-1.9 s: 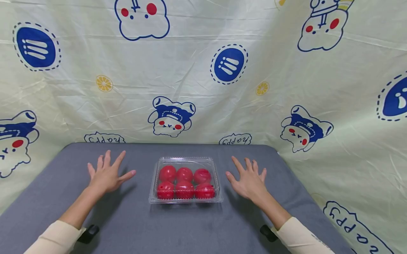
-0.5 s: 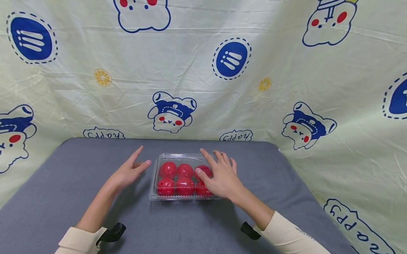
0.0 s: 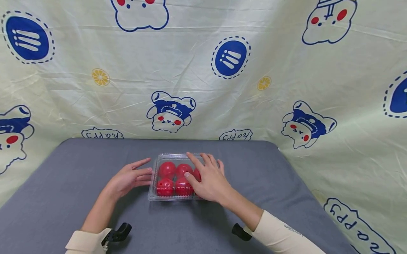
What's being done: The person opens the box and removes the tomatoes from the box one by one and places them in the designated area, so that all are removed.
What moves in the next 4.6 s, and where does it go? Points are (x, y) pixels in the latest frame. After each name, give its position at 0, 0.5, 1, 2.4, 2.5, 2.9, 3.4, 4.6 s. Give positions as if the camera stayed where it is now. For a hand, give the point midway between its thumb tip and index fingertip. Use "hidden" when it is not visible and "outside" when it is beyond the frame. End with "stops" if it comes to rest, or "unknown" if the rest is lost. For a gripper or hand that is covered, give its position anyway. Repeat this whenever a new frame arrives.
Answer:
right hand: (195, 165) (185, 167) (167, 177) (163, 185) stops

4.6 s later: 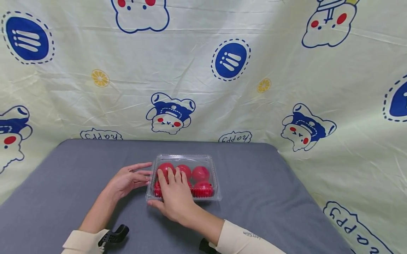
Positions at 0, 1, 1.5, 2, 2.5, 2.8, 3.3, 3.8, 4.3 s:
clear plastic clamshell box: (184, 179) (184, 176) (183, 175) (184, 172) (183, 169) (183, 168) (183, 165) stops

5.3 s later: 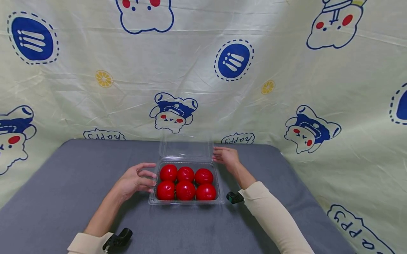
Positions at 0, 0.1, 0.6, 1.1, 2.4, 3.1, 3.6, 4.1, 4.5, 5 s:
right hand: (221, 149) (221, 150) (221, 152) (222, 153) (200, 149) (182, 158) (176, 162) (176, 166) (175, 168) (175, 170)

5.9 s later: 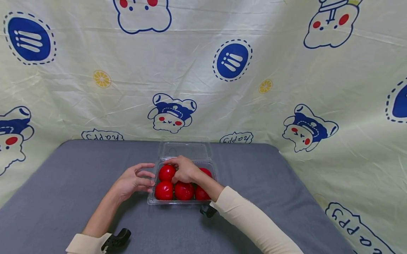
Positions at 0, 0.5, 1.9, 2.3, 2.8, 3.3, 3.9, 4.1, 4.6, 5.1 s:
red tomato: (167, 173) (167, 173) (169, 170) (171, 166) (183, 160) (195, 158) (212, 154) (215, 154) (225, 154) (231, 156)
right hand: (176, 172) (176, 172) (176, 169) (178, 165) (189, 159) (201, 158) (217, 152) (220, 152) (232, 152) (238, 151)

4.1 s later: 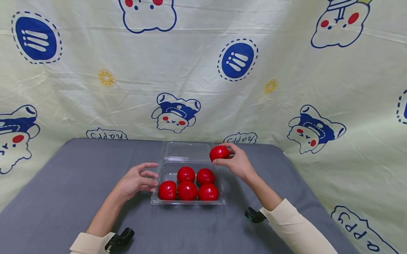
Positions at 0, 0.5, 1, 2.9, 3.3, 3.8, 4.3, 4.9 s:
red tomato: (219, 155) (229, 155) (235, 157) (239, 163) stops
right hand: (224, 153) (236, 153) (242, 152) (246, 159) (246, 159) (246, 160) (246, 160) (246, 151)

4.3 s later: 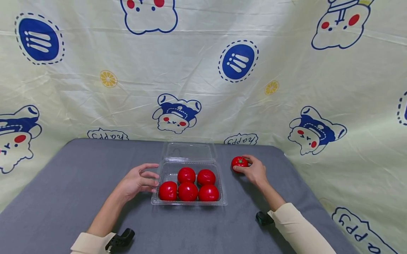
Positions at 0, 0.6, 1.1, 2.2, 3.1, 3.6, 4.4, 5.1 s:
right hand: (246, 161) (247, 152) (235, 151) (197, 162) (188, 168) (188, 171) stops

